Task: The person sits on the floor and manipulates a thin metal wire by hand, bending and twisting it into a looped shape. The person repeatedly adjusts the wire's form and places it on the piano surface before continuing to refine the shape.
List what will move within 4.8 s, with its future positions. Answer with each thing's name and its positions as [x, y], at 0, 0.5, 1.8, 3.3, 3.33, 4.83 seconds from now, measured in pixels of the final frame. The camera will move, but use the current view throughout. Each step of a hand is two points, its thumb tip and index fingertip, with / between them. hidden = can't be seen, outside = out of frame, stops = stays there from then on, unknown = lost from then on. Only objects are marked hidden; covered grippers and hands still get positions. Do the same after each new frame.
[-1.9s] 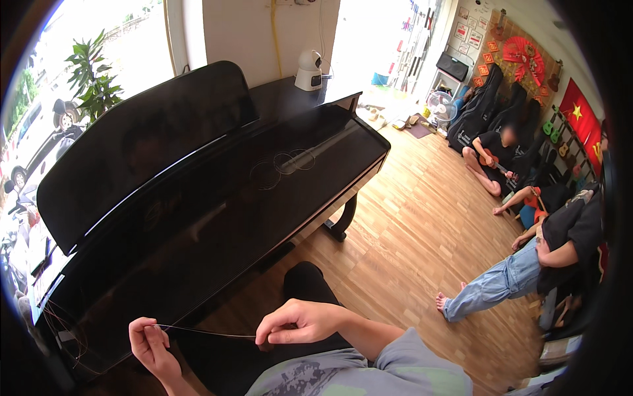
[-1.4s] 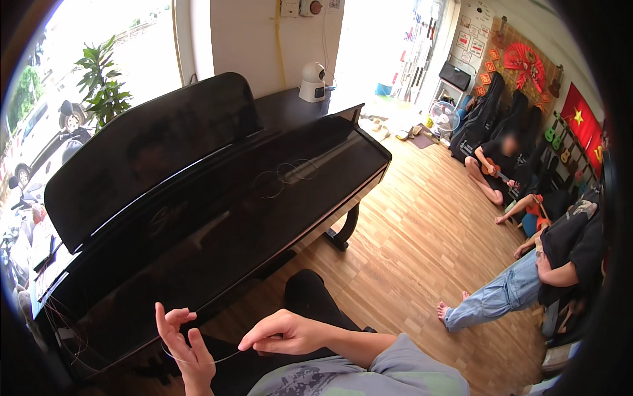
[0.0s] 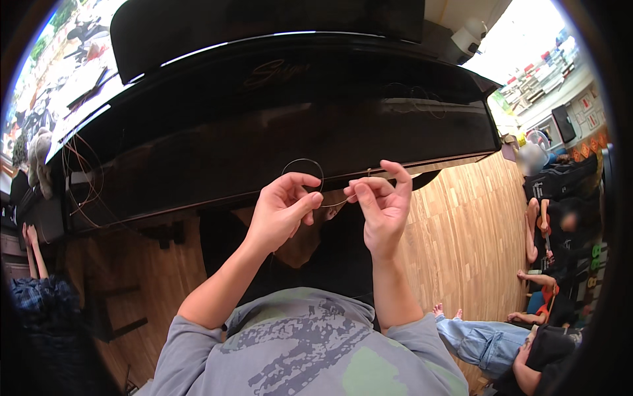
thin metal wire (guitar string): [315, 183] [312, 190] [314, 186] [294, 193] [294, 193] [303, 203]
left hand: [318, 195]/[317, 186] [325, 204]/[319, 202] [311, 193]/[320, 200] [285, 181]/[286, 165] [285, 181]/[285, 165] [300, 188]/[302, 179]
right hand: [361, 186]/[378, 164] [335, 186]/[328, 181] [356, 167]/[343, 174] [316, 175]/[312, 170] [315, 175]/[312, 170] [314, 181]/[310, 179]

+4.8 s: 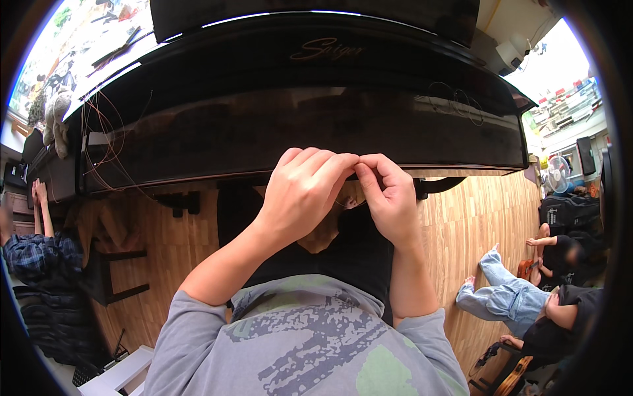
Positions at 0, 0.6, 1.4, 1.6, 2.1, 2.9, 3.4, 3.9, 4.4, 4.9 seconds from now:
thin metal wire (guitar string): [346, 188] [341, 185] [345, 187] [347, 190] [355, 170] [352, 181] [361, 172] [356, 175] [353, 175] [350, 182]
left hand: [345, 172]/[350, 163] [336, 167]/[335, 162] [316, 165]/[320, 159] [299, 157]/[304, 150] [274, 165]/[277, 152] [294, 160]/[299, 155] [289, 172]/[291, 152] [340, 183]/[342, 152] [334, 168]/[342, 146] [330, 177]/[338, 166]
right hand: [360, 168]/[355, 164] [360, 180]/[353, 174] [364, 178]/[363, 189] [367, 183]/[366, 195] [380, 171]/[381, 181] [375, 179]/[379, 185] [382, 171]/[385, 181] [377, 172]/[374, 184] [374, 168]/[371, 180] [363, 168]/[361, 176]

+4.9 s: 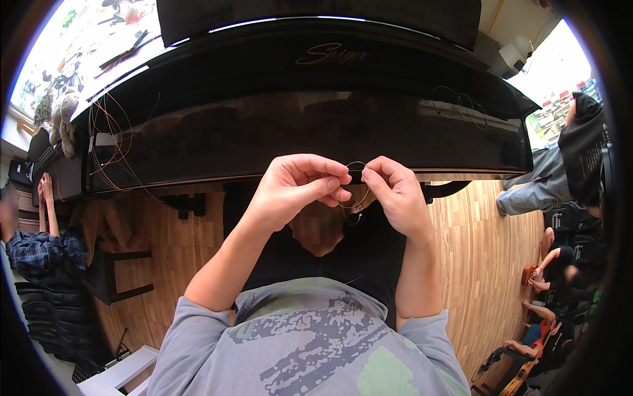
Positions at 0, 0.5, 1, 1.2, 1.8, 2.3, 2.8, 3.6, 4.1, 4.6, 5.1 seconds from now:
thin metal wire (guitar string): [354, 184] [348, 189] [350, 177] [344, 175] [331, 171] [343, 178] [346, 177] [347, 176] [335, 156] [348, 162] [353, 166]
left hand: [334, 179]/[342, 168] [334, 183]/[338, 168] [303, 171]/[311, 149] [312, 160]/[322, 141] [326, 144]/[332, 144] [335, 154]/[343, 161] [336, 161]/[346, 163] [328, 154]/[329, 173] [296, 136]/[301, 150] [308, 147]/[315, 159] [316, 160]/[319, 171]
right hand: [367, 171]/[364, 178] [362, 177]/[360, 183] [371, 171]/[369, 179] [365, 175]/[362, 184] [381, 177]/[376, 180] [360, 175]/[361, 172] [364, 174]/[367, 179] [363, 171]/[365, 175] [426, 180]/[415, 187] [442, 148]/[430, 153] [440, 137]/[431, 142]

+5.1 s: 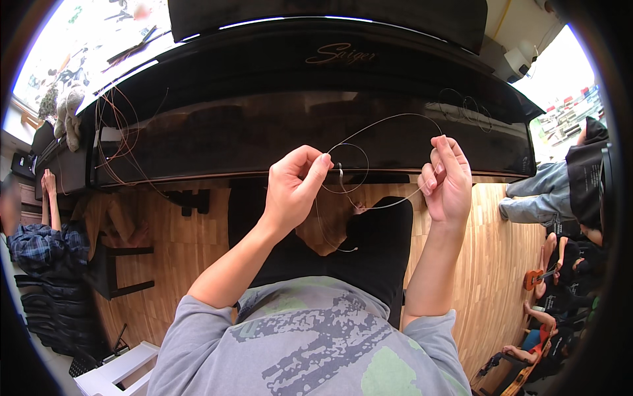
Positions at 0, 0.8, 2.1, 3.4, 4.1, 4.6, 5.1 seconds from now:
thin metal wire (guitar string): [361, 164] [368, 162] [363, 148] [342, 138] [344, 166] [357, 160] [349, 143]
left hand: [324, 158]/[326, 169] [333, 168]/[329, 176] [344, 150]/[334, 124] [311, 128]/[307, 108] [330, 148]/[337, 141] [340, 158]/[340, 148] [367, 222]/[380, 220]
right hand: [447, 138]/[438, 143] [437, 139]/[433, 146] [380, 172]/[382, 172] [397, 177]/[391, 180] [381, 167]/[374, 153] [378, 157]/[375, 162] [394, 151]/[388, 155]

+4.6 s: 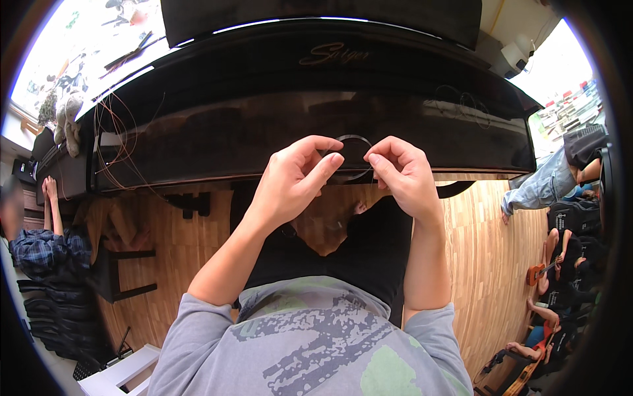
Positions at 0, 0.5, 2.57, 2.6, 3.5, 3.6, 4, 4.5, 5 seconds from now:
thin metal wire (guitar string): [352, 160] [342, 143] [337, 163] [337, 163] [356, 138] [357, 137] [351, 141] [342, 146] [344, 148]
left hand: [334, 158]/[335, 148] [363, 222]/[376, 220] [322, 148]/[326, 169] [323, 147]/[327, 169] [354, 207]/[353, 190] [339, 190]/[342, 185] [302, 157]/[310, 161] [300, 145]/[309, 154] [305, 144]/[315, 152]
right hand: [373, 157]/[371, 161] [388, 151]/[382, 155] [357, 145]/[347, 152] [357, 144]/[347, 151] [393, 125]/[387, 135] [394, 126]/[389, 135] [389, 133]/[382, 144] [379, 140]/[369, 147] [377, 142]/[368, 135]

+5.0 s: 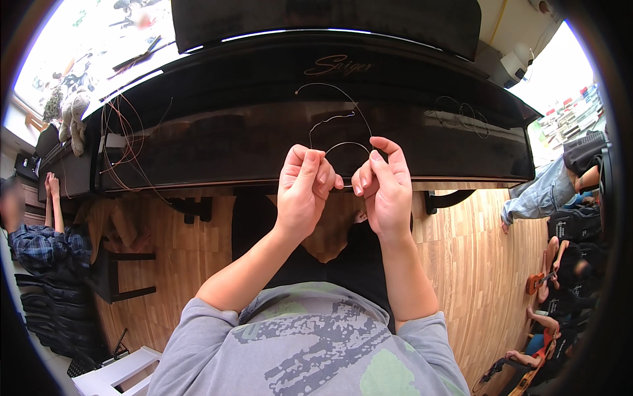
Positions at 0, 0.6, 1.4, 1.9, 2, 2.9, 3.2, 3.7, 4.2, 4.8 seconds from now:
thin metal wire (guitar string): [346, 156] [345, 159] [344, 166] [343, 168] [343, 168] [347, 169] [341, 180] [335, 188] [338, 187] [349, 179]
left hand: [309, 152]/[318, 160] [317, 155]/[325, 161] [332, 149]/[333, 152] [337, 156]/[335, 150] [338, 159]/[336, 150] [337, 153]/[341, 155] [339, 161]/[342, 165] [339, 182]/[339, 175] [340, 177]/[332, 154] [294, 181]/[319, 166]
right hand: [378, 152]/[369, 145] [367, 155]/[359, 147] [367, 155]/[357, 144] [364, 156]/[355, 148] [366, 156]/[357, 149] [368, 156]/[360, 153] [366, 158]/[356, 156] [358, 162]/[346, 164] [352, 165]/[341, 167] [367, 159]/[354, 159]

